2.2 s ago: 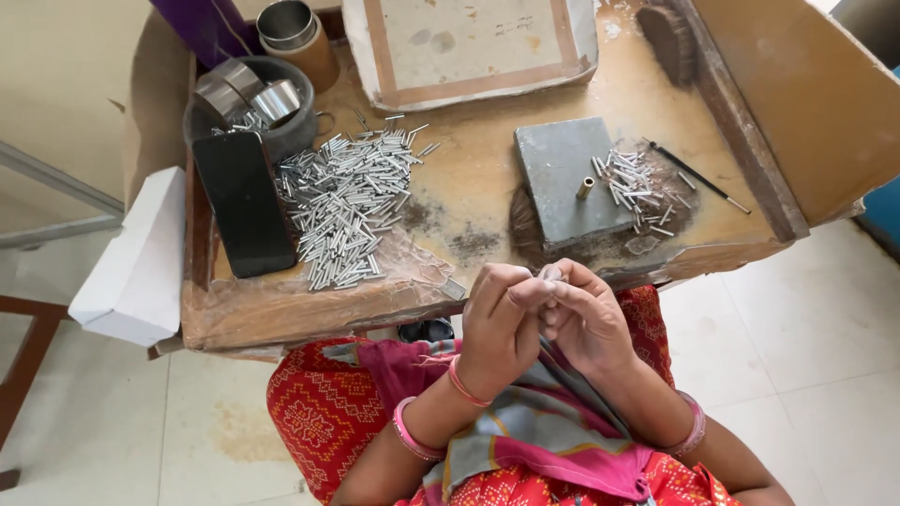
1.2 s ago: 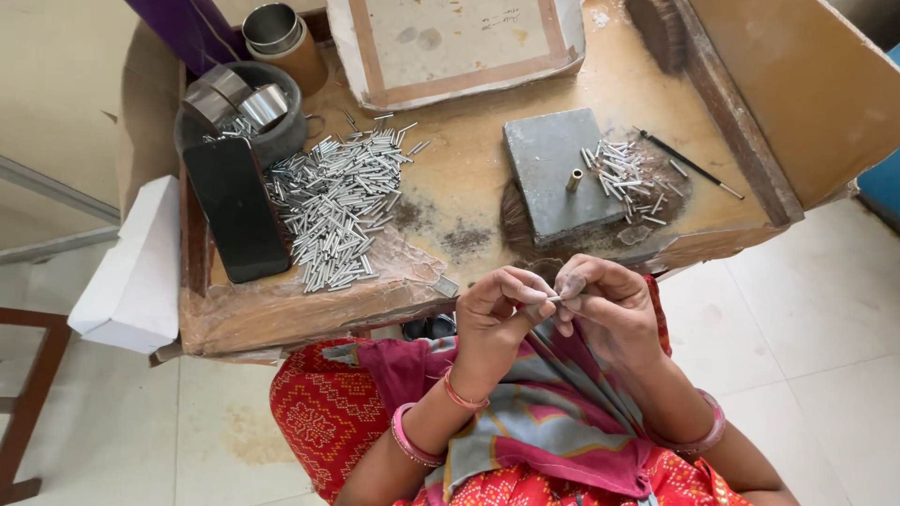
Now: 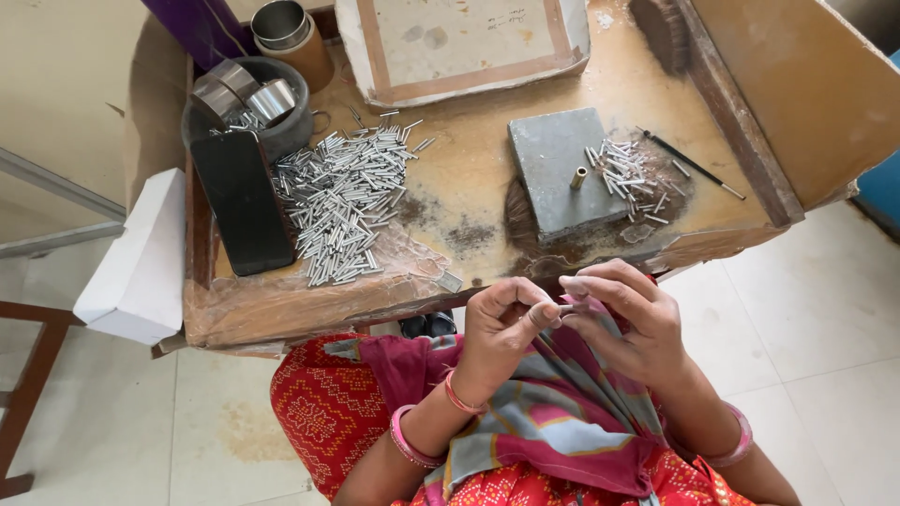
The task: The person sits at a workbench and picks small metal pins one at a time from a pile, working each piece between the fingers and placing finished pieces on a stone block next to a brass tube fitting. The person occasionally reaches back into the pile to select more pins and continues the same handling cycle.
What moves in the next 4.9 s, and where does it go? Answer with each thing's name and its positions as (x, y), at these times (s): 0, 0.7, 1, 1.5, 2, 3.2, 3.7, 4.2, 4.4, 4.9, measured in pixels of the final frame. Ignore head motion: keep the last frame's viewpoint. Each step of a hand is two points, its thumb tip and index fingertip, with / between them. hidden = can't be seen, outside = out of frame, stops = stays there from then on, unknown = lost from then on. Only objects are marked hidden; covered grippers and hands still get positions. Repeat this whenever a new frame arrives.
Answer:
small silver metal pin: (560, 309) (565, 311) (571, 322) (574, 333) (570, 342) hidden hidden hidden hidden hidden
left hand: (553, 310)/(550, 311) (564, 318)/(551, 316) (568, 320)/(557, 325) (578, 339)/(560, 336) (577, 357)/(554, 354) (487, 192)/(503, 177) (512, 231)/(510, 218) (514, 205)/(502, 185) (515, 205)/(513, 189) (489, 160)/(499, 162)
right hand: (569, 315)/(573, 282) (575, 314)/(581, 305) (584, 319)/(589, 315) (589, 333)/(592, 327) (594, 360)/(586, 350) (522, 233)/(518, 216) (523, 232)/(523, 220) (546, 272)/(545, 263) (538, 281)/(537, 264) (545, 276)/(544, 269)

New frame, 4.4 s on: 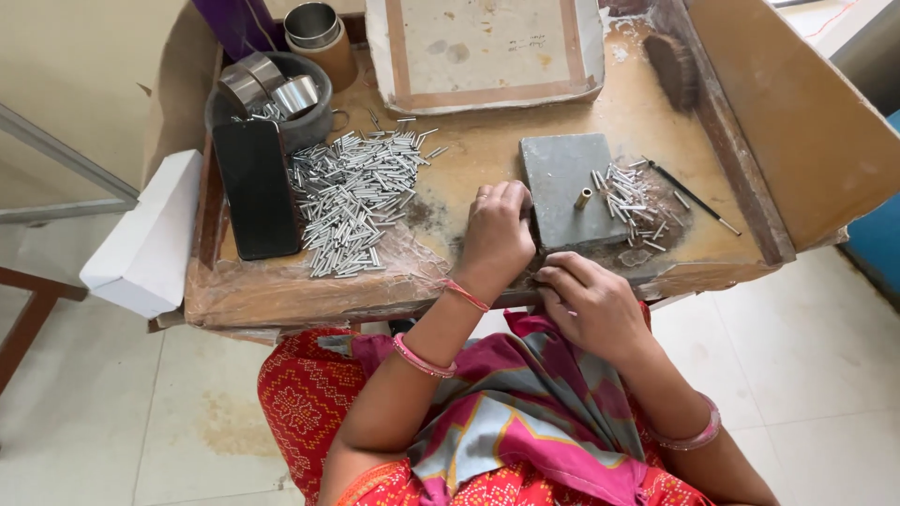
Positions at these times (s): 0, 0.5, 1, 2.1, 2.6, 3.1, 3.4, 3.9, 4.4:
small silver metal pin: hidden hidden hidden hidden (558, 287) (556, 305) (557, 316) (559, 313) (556, 307)
left hand: (525, 217)/(525, 201) (504, 170)/(513, 174) (556, 301)/(563, 295) (384, 226)/(386, 222) (536, 294)/(553, 281) (547, 317)/(554, 302) (545, 325)/(555, 313) (552, 321)/(537, 312) (550, 312)/(536, 305)
right hand: (544, 291)/(544, 274) (550, 288)/(551, 280) (566, 298)/(554, 296) (567, 292)/(569, 287) (571, 297)/(567, 293) (573, 304)/(565, 302) (577, 324)/(566, 311) (588, 315)/(581, 311) (578, 312)/(575, 303)

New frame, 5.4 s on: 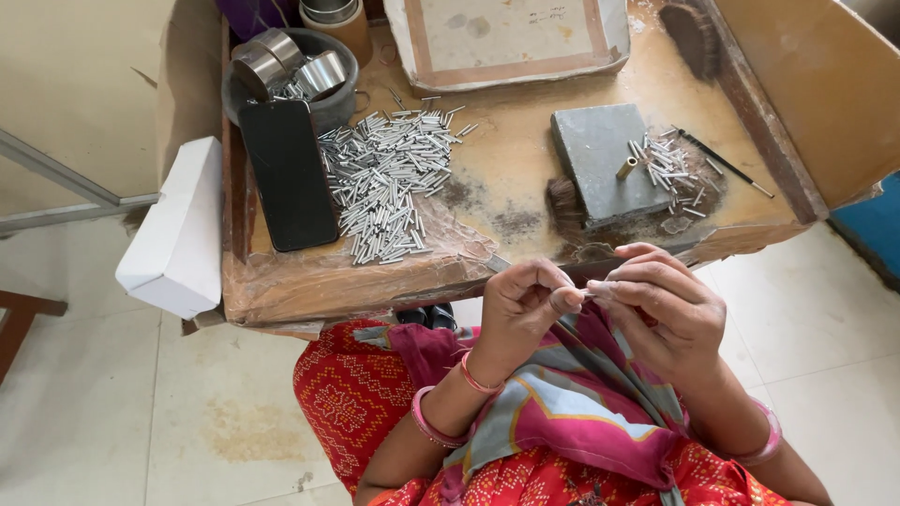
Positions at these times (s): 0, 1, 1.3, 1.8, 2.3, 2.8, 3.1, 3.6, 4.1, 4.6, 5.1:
small silver metal pin: (582, 291) (591, 301) (591, 302) (591, 297) (593, 284) (591, 281) (595, 278) (587, 276) (585, 273) (589, 276) (592, 279)
left hand: (574, 296)/(570, 294) (586, 301)/(580, 304) (590, 304)/(580, 308) (588, 301)/(578, 297) (591, 289)/(580, 289) (592, 284)/(579, 288) (595, 282)/(581, 284) (594, 279)/(581, 282) (597, 273)/(585, 273) (595, 277)/(585, 287) (597, 278)/(583, 290)
right hand: (596, 297)/(598, 283) (605, 304)/(612, 298) (607, 307)/(610, 301) (613, 299)/(611, 293) (606, 293)/(612, 284) (604, 289)/(609, 280) (605, 288)/(610, 280) (601, 282)/(602, 278) (598, 278)/(597, 272) (603, 284)/(604, 272) (607, 282)/(610, 275)

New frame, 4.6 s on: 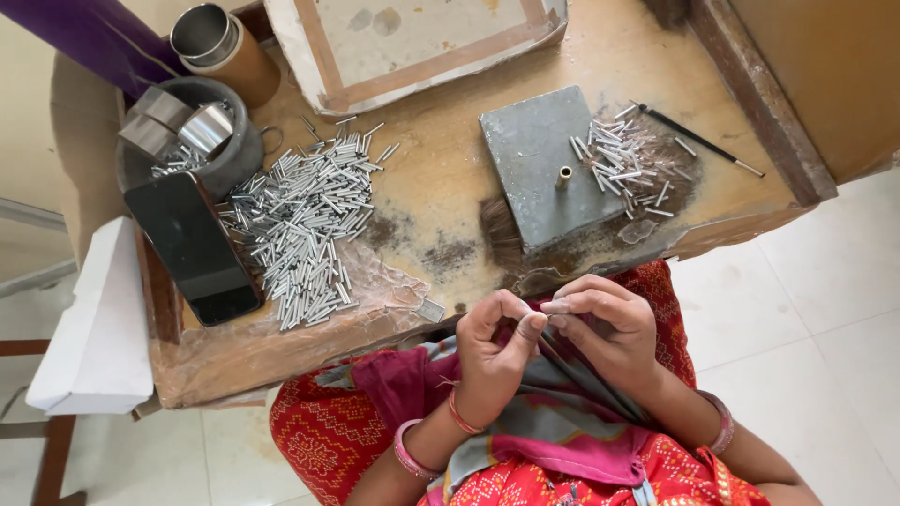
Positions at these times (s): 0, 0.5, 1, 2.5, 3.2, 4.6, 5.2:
left hand: (540, 316)/(531, 327) (539, 322)/(525, 335) (547, 332)/(531, 340) (492, 297)/(481, 246) (493, 273)/(488, 246) (502, 295)/(515, 266) (521, 317)/(527, 318)
right hand: (554, 320)/(552, 308) (555, 322)/(556, 314) (555, 334)/(554, 326) (530, 273)/(520, 260) (511, 265)/(509, 249) (557, 292)/(558, 282) (548, 328)/(553, 295)

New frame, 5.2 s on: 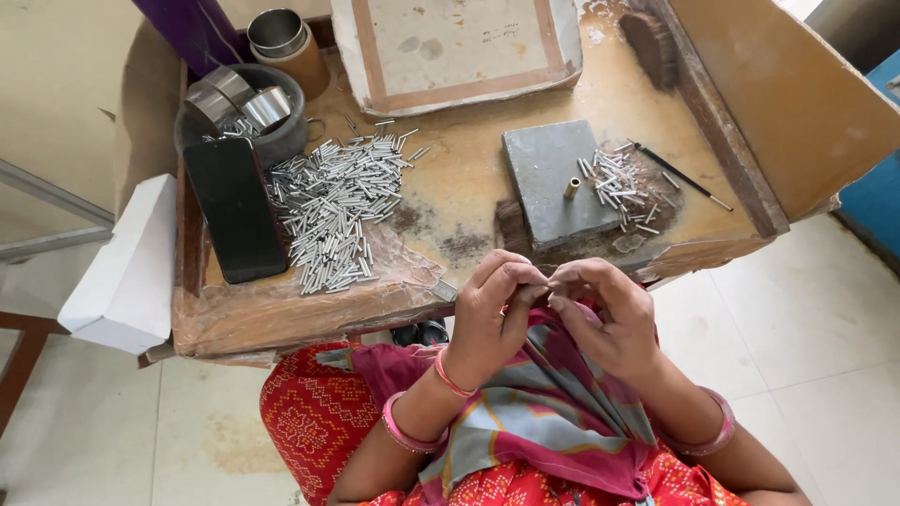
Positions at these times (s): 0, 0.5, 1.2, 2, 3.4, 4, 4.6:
brass tube fitting: (571, 188) (571, 188) (571, 188) (559, 203) stops
left hand: (532, 283)/(539, 279) (491, 275)/(492, 268) (534, 279)/(538, 280) (569, 208)/(558, 195) (568, 220)/(557, 211) (577, 251)/(571, 237) (530, 290)/(534, 277)
right hand: (553, 301)/(559, 270) (569, 264)/(570, 259) (543, 290)/(545, 277) (605, 233)/(602, 229) (584, 216)/(571, 187) (601, 233)/(596, 227) (550, 282)/(554, 272)

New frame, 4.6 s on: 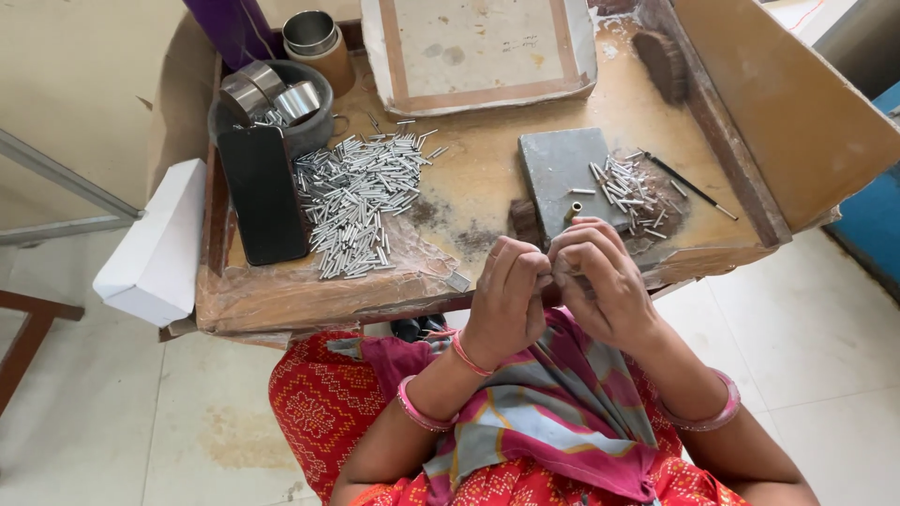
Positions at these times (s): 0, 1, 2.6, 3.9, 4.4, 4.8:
left hand: (539, 280)/(544, 266) (529, 299)/(530, 298) (505, 255)/(498, 229) (509, 298)/(508, 294) (525, 302)/(514, 298) (529, 308)/(517, 301)
right hand: (559, 273)/(563, 262) (536, 297)/(532, 291) unknown

